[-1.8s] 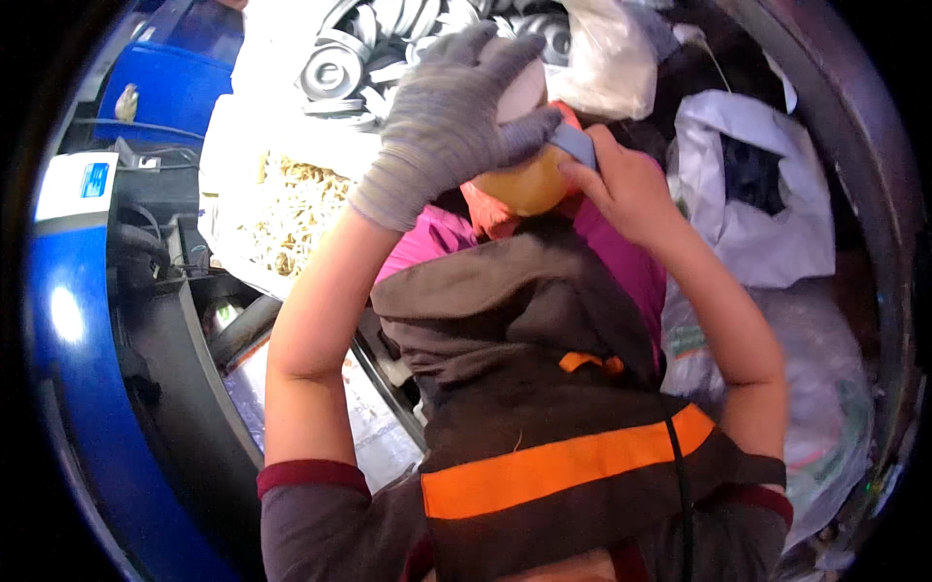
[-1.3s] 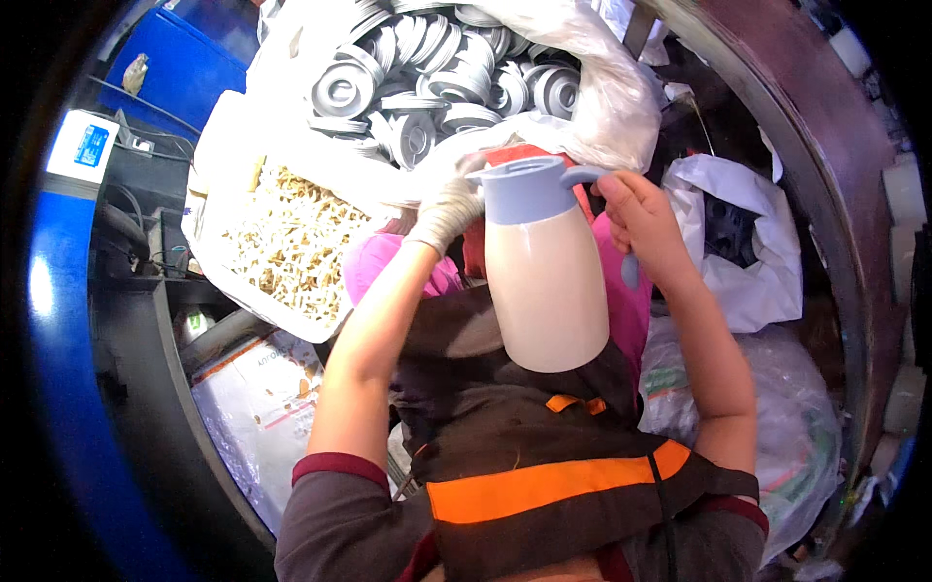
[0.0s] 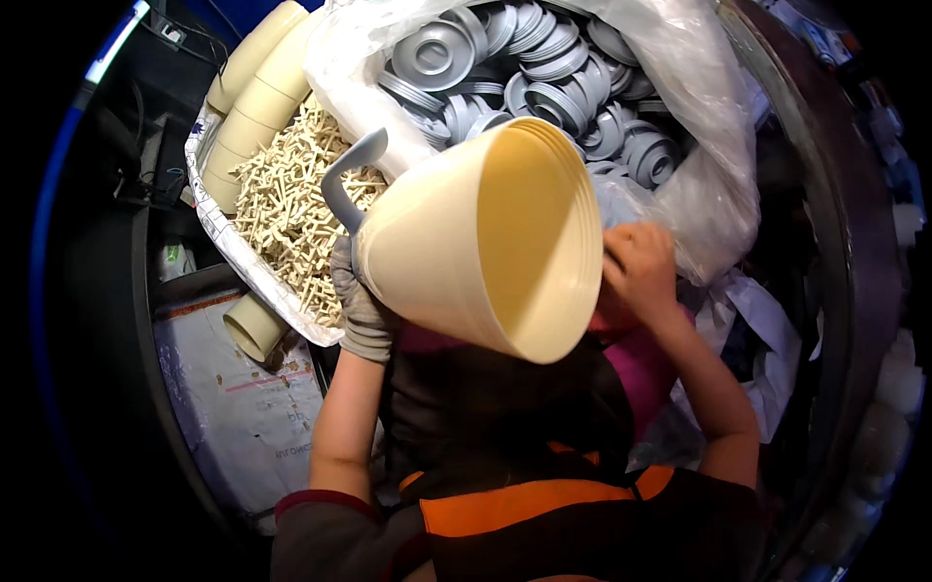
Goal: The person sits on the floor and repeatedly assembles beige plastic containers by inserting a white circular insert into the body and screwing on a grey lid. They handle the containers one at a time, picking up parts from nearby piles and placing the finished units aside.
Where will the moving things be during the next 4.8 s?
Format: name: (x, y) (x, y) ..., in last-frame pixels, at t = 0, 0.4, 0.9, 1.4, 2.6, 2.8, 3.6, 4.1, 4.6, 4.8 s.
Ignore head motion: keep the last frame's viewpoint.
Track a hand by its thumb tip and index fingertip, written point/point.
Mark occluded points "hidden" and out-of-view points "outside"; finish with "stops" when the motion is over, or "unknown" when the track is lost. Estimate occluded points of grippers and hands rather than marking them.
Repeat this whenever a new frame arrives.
beige jug with grey handled top: (473, 240) (469, 204) (504, 271) (539, 318) hidden hidden hidden hidden hidden hidden
grey round base lid: (617, 211) (598, 219) (640, 308) (651, 331) hidden hidden hidden hidden hidden hidden
beige plastic jug body: (255, 327) (255, 327) (255, 327) (255, 327) (288, 336) (280, 342) (459, 341) (514, 484) (533, 492) (526, 484)
beige plastic sprue: hidden hidden hidden hidden hidden hidden (504, 291) (512, 457) (546, 418) hidden
left hand: (333, 246)/(371, 222) (345, 221)/(382, 200) (392, 251)/(428, 231) (399, 303)/(427, 265) (284, 351)/(284, 354) (275, 356)/(274, 366) (329, 286)/(366, 260) (531, 409)/(555, 382) (564, 471)/(540, 445) (369, 328)/(412, 337)
right hand: (592, 253)/(600, 229) (590, 243)/(622, 207) (635, 336)/(665, 276) (636, 336)/(637, 294) (869, 302)/(875, 295) (767, 247)/(777, 222) (503, 443)/(565, 315) (559, 536)/(541, 428) (557, 458)/(567, 397) (573, 483)/(581, 445)

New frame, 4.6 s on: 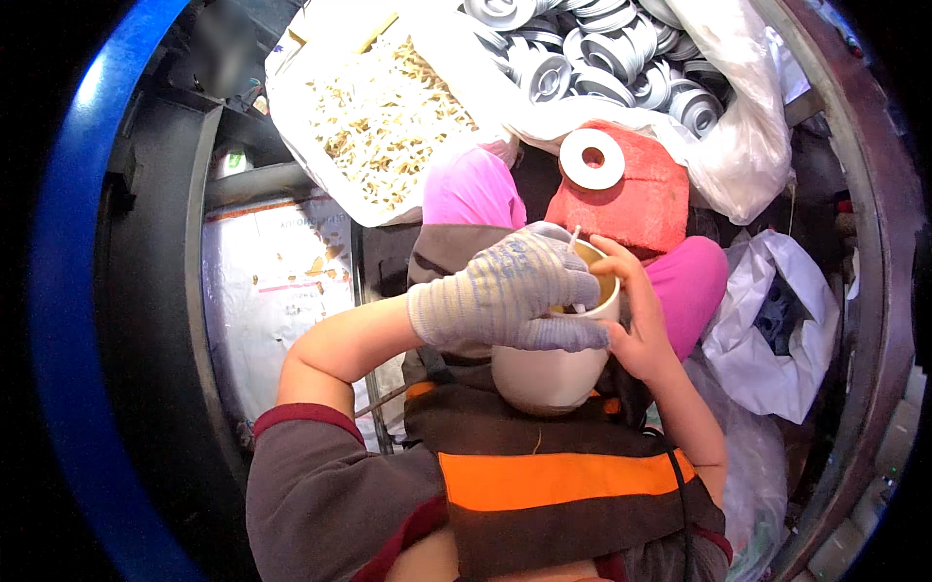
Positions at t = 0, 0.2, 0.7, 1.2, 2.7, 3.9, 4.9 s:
beige plastic jug body: (553, 356) (545, 348) (569, 335) (572, 348) (609, 357) (567, 344) (560, 367)
grey jug top with handle and spout: hidden hidden hidden hidden (760, 375) (628, 250) (598, 278)
left hand: (591, 336)/(567, 308) (419, 148)/(456, 166) (572, 221)/(587, 254) (593, 261)/(605, 264) (680, 292)/(695, 266) (575, 191)/(615, 228) (582, 301)/(604, 266)
right hand: (583, 333)/(600, 269) (598, 368)/(612, 329) (717, 313)/(708, 310) (593, 453)/(589, 465) (793, 376)/(797, 371) (676, 263)/(663, 246) (649, 289)/(636, 311)

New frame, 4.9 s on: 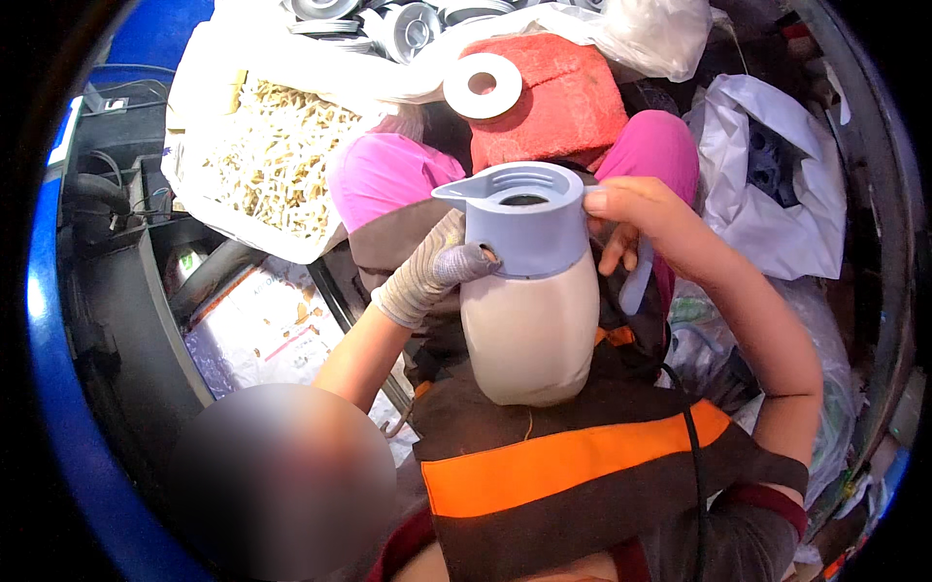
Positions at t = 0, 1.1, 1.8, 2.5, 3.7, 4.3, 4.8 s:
beige plastic jug body: (530, 327) (549, 119) (555, 117) (587, 121) (433, 201) (451, 172) (425, 165)
grey jug top with handle and spout: (524, 215) (586, 65) (527, 40) (605, 32) (322, 191) (343, 159) (304, 164)
large translucent plastic bag of grey lids: (437, 32) (437, 32) (437, 32) (437, 32) outside outside outside
left hand: (503, 257)/(533, 195) (567, 27)/outside unknown
right hand: (590, 200)/(591, 229) (598, 81)/(597, 60) (620, 106)/(610, 98) (687, 124)/(674, 124) (243, 18)/(223, 19) outside outside

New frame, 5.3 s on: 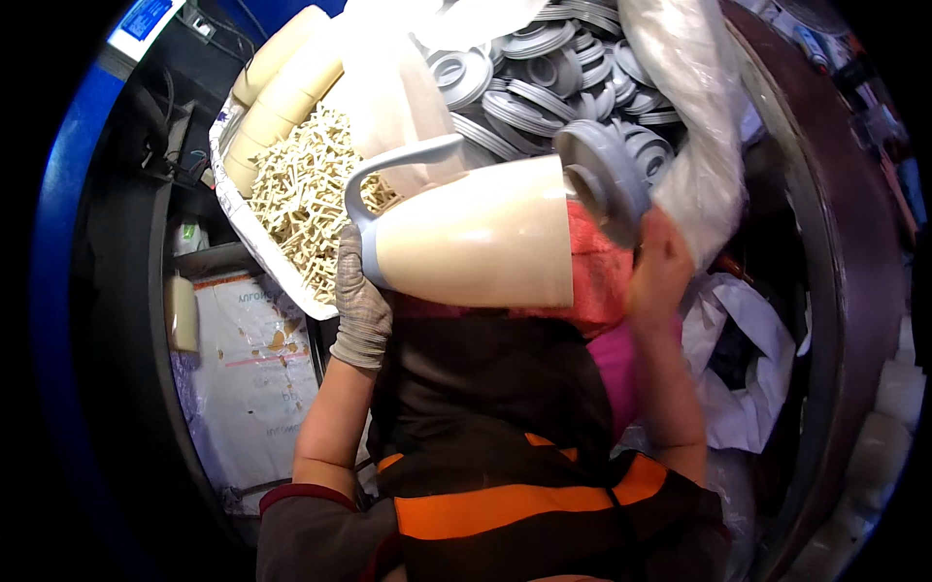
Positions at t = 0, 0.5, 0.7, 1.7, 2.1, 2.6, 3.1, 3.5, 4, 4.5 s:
beige plastic jug body: (473, 237) (507, 280) (503, 279) (524, 333) (570, 367) (572, 366) (550, 404) (868, 381) (914, 303) hidden
grey jug top with handle and spout: (370, 237) (414, 281) (411, 279) (419, 281) (478, 319) (486, 324) (500, 327) hidden hidden hidden
grey round base lid: (601, 180) (626, 306) (621, 311) (622, 366) (658, 409) (653, 403) (606, 457) hidden hidden hidden
beige plastic jug body: (182, 313) (182, 313) (182, 313) (182, 313) (182, 313) (182, 313) (182, 313) (182, 313) (246, 322) (281, 327)
left hand: (345, 235)/(375, 220) (395, 252)/(426, 240) (395, 253)/(425, 242) (389, 257)/(428, 246) (455, 283)/(482, 265) (464, 280)/(496, 269) (482, 286)/(512, 276) (462, 263)/(479, 257) (289, 266)/(295, 252) (286, 329)/(290, 325)
right hand: (644, 216)/(641, 202) (607, 385)/(615, 363) (600, 394)/(606, 365) (676, 391)/(681, 306) (727, 293)/(668, 251) (729, 290)/(681, 258) (686, 341)/(655, 321) (839, 543)/(846, 486) (884, 297)/(895, 313) (873, 285)/(882, 282)

